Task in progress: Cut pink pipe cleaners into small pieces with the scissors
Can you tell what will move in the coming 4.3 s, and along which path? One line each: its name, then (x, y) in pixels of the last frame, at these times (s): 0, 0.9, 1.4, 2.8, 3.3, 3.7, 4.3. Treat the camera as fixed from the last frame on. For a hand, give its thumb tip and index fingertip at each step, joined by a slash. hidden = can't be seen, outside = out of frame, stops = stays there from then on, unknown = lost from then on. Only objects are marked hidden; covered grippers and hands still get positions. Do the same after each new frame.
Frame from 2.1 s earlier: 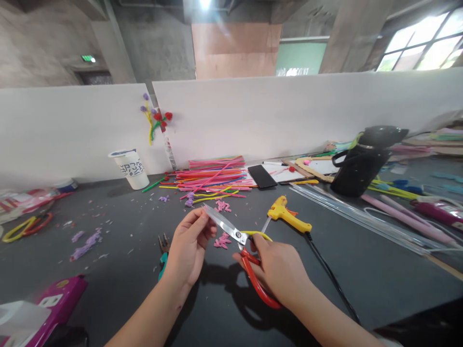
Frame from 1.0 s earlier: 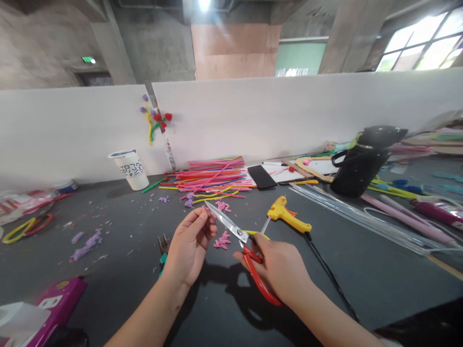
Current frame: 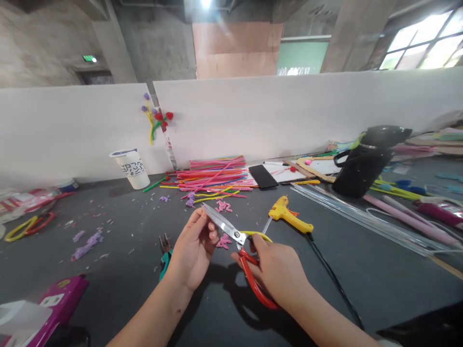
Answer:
scissors with red and yellow handles: (241, 243) (253, 238) (259, 225) (248, 245) stops
small pink pipe cleaner piece: (205, 211) (215, 215) (247, 248) (215, 217) stops
left hand: (210, 214)/(209, 219) (214, 216)/(215, 222) (248, 245)/(249, 255) (217, 218)/(219, 220) stops
right hand: (239, 251)/(253, 252) (241, 242)/(256, 253) (245, 237)/(249, 242) (247, 258)/(257, 252) (248, 257)/(259, 254) (246, 255)/(260, 255) (246, 260)/(260, 259)

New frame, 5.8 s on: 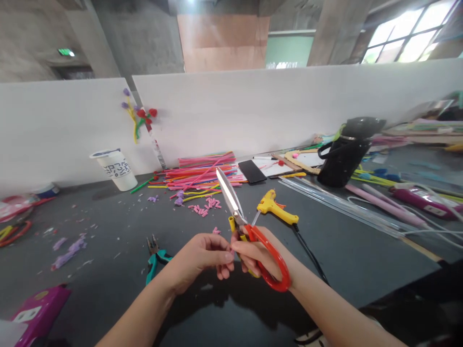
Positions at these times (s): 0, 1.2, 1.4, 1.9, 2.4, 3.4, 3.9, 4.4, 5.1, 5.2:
scissors with red and yellow handles: (242, 223) (244, 220) (243, 223) (240, 226) (236, 242) (237, 242) (236, 244) (236, 242) (240, 225) (239, 225)
small pink pipe cleaner piece: (232, 251) (227, 235) (230, 240) (213, 221) (197, 212) (197, 212) (196, 213) (196, 212) (229, 239) (230, 240)
left hand: (235, 257)/(236, 260) (230, 239)/(229, 244) (233, 243)/(233, 248) (216, 224)/(218, 229) (200, 215)/(203, 218) (198, 214)/(201, 214) (198, 214)/(201, 216) (197, 213)/(201, 217) (226, 243)/(233, 248) (226, 245)/(234, 249)
right hand: (232, 243)/(235, 248) (229, 233)/(232, 234) (229, 235)/(233, 238) (232, 241)/(240, 236) (235, 251)/(244, 248) (230, 254)/(245, 251) (230, 256)/(245, 253) (233, 253)/(247, 253) (231, 238)/(235, 242) (233, 237)/(235, 241)

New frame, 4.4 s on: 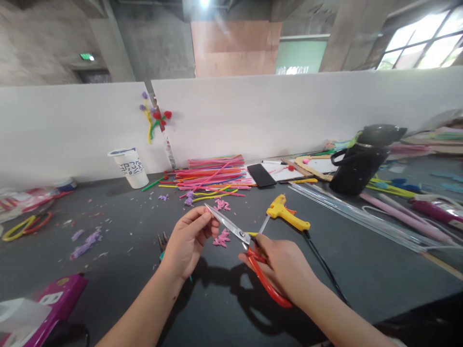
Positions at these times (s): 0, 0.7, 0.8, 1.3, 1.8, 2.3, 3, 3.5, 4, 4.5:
scissors with red and yellow handles: (246, 245) (251, 228) (249, 228) (255, 225) (256, 227) (248, 245) (247, 246) (249, 247) (254, 237) (255, 225)
small pink pipe cleaner piece: (209, 212) (240, 241) (240, 242) (245, 246) (230, 226) (214, 216) (213, 215) (214, 214) (220, 220) (240, 241)
left hand: (211, 213)/(214, 217) (237, 245)/(244, 250) (237, 247)/(245, 251) (246, 247)/(249, 248) (233, 230)/(232, 231) (215, 219)/(215, 218) (214, 217)/(215, 218) (214, 216)/(214, 215) (222, 221)/(221, 223) (240, 243)/(238, 246)
right hand: (243, 256)/(257, 256) (242, 240)/(245, 244) (244, 240)/(246, 243) (240, 237)/(243, 241) (242, 239)/(250, 243) (242, 258)/(254, 251) (244, 257)/(255, 255) (241, 257)/(254, 258) (244, 246)/(255, 251) (239, 238)/(243, 239)

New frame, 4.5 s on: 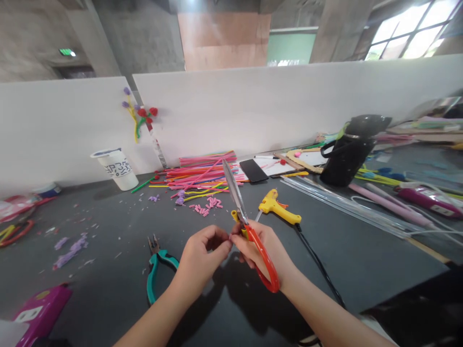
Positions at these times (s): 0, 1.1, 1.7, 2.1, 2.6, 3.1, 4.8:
scissors with red and yellow handles: (245, 223) (237, 243) (236, 244) (239, 242) (245, 227) (249, 221) hidden
small pink pipe cleaner piece: (231, 239) (200, 216) (198, 214) (201, 213) (209, 236) hidden hidden
left hand: (231, 242)/(229, 245) (203, 218)/(203, 218) (203, 218)/(203, 218) (202, 218)/(202, 218) (205, 236)/(209, 241) (198, 229)/(202, 225) (218, 225)/(219, 222)
right hand: (229, 237)/(234, 237) (231, 257)/(243, 249) (232, 255)/(244, 252) (231, 255)/(245, 253) (240, 236)/(254, 236) (241, 227)/(251, 232) unknown

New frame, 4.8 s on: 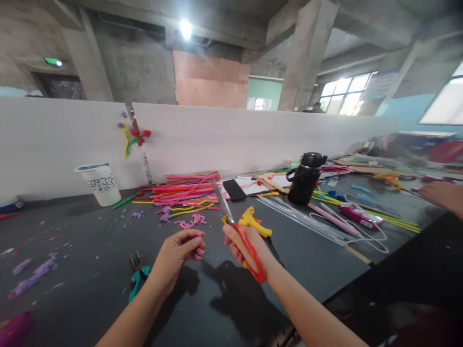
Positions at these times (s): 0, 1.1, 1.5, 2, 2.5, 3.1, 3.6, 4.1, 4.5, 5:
scissors with red and yellow handles: hidden (219, 251) (219, 253) (219, 254) (219, 256) (219, 255) (225, 247) (229, 227) (226, 236) (220, 250)
small pink pipe cleaner piece: (202, 235) (187, 226) (186, 226) (185, 225) (184, 226) (184, 225) (191, 227) (212, 251) (216, 255) (192, 229)
left hand: (203, 238)/(204, 235) (188, 228)/(189, 230) (188, 228)/(189, 231) (187, 227)/(190, 232) (188, 227)/(192, 231) (188, 227)/(191, 231) (193, 229)/(196, 231) (215, 252)/(216, 260) (217, 255)/(219, 257) (195, 232)/(194, 233)

